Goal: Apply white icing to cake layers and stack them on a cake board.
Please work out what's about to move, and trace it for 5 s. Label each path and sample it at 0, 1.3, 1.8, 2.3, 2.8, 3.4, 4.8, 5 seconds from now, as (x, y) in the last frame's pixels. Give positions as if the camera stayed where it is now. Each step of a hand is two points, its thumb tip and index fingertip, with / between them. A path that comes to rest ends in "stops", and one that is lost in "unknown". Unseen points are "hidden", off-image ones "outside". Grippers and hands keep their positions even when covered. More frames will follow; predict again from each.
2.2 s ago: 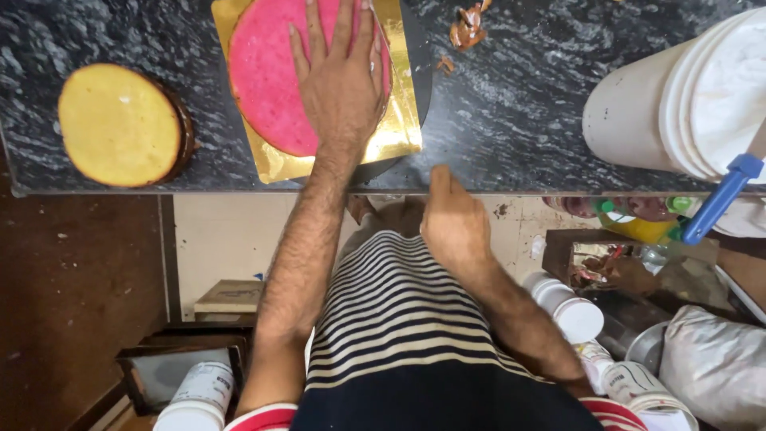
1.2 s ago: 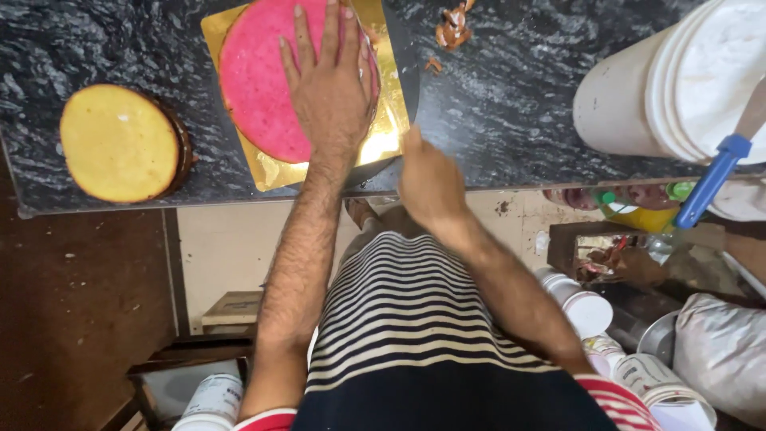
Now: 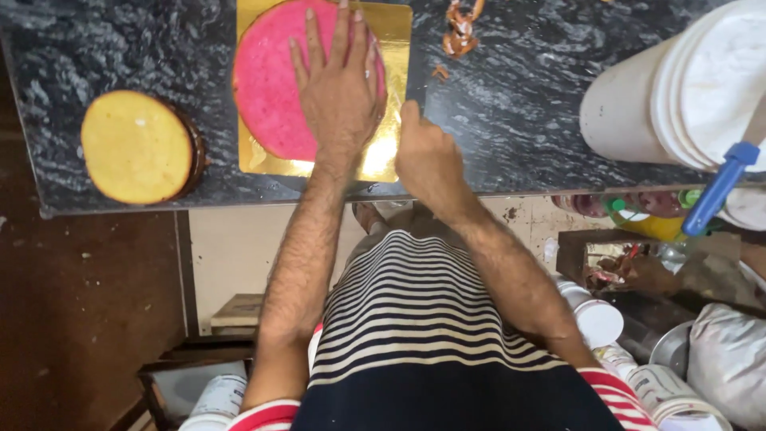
long thin cake knife: (393, 78) (391, 100) (396, 99) (431, 84) (397, 78) (403, 95) (401, 70) (406, 107)
left hand: (371, 56)/(355, 15) (373, 58)/(357, 18) (377, 60)/(361, 22) (375, 51)/(363, 12) (379, 54)/(361, 13) (380, 59)/(367, 21) (386, 60)/(373, 22) (385, 62)/(371, 26)
right hand: (414, 146)/(413, 130) (422, 171)/(423, 156) (423, 172)/(423, 156) (446, 162)/(450, 151) (418, 155)/(420, 139) (420, 168)/(422, 148) (416, 145)/(419, 132) (422, 173)/(423, 158)

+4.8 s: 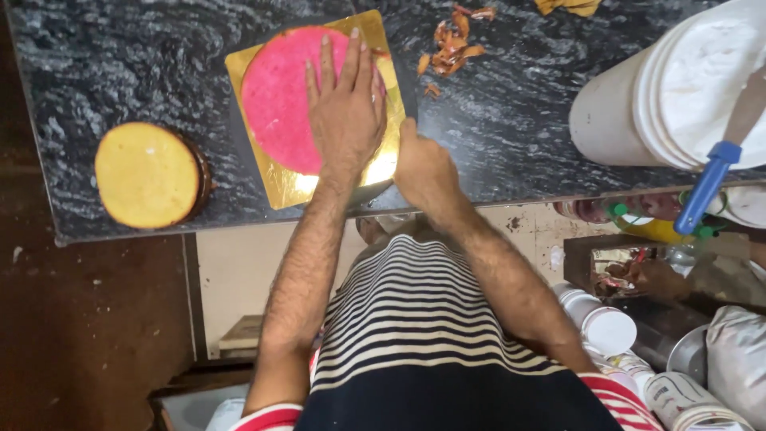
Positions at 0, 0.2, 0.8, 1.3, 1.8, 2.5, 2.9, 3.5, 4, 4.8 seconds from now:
long thin cake knife: (393, 90) (399, 123) (402, 126) (397, 125) (397, 116) (445, 92) (441, 102) (390, 99) (406, 142) (398, 123)
left hand: (377, 81)/(363, 48) (377, 84)/(362, 51) (374, 71)/(362, 37) (375, 75)/(358, 40) (377, 79)/(361, 44) (397, 89)/(368, 45) (383, 83)/(364, 47) stops
right hand: (410, 159)/(413, 147) (417, 185)/(418, 171) (435, 193)/(437, 176) (420, 190)/(422, 175) (417, 181)/(419, 161) (450, 164)/(452, 152) (453, 173)/(455, 169) (420, 174)/(420, 159) (429, 212)/(432, 193) (423, 188)/(423, 169)

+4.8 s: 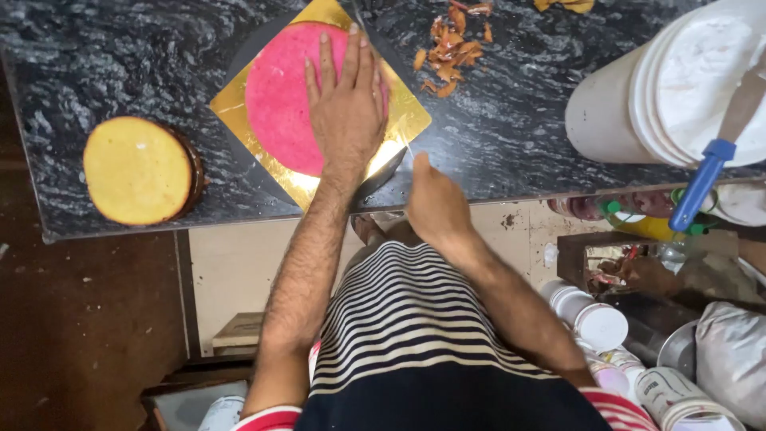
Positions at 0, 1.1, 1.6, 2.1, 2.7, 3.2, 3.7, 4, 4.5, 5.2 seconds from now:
long thin cake knife: (395, 116) (406, 109) (399, 122) (402, 122) (400, 135) (396, 128) (407, 128) (403, 135) (396, 126) (387, 111)
right hand: (420, 182)/(419, 163) (433, 190)/(435, 175) (421, 189)/(421, 170) (420, 191)/(422, 174) (427, 202)/(430, 185) (418, 193)/(420, 178) (429, 198)/(433, 180) (431, 206)/(435, 185) (420, 197)/(421, 176) (414, 181)/(415, 164)

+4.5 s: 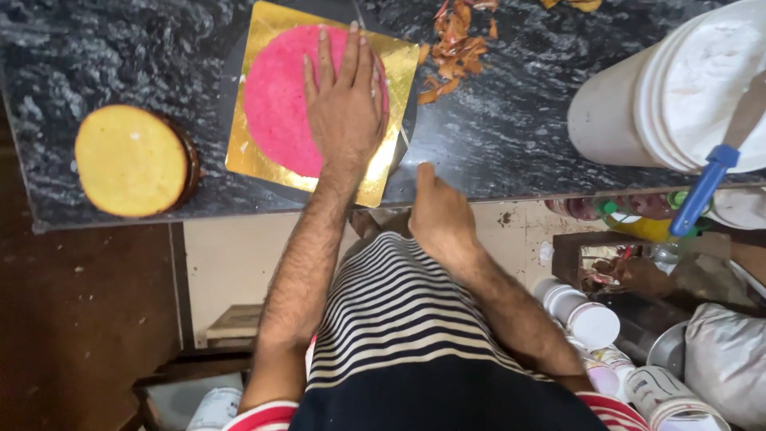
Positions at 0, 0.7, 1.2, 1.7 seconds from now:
long thin cake knife: (400, 125) (391, 109) (401, 136) (400, 128)
right hand: (422, 197)/(423, 176) (416, 181)/(418, 163) (430, 204)/(432, 186) (422, 195)/(423, 179)

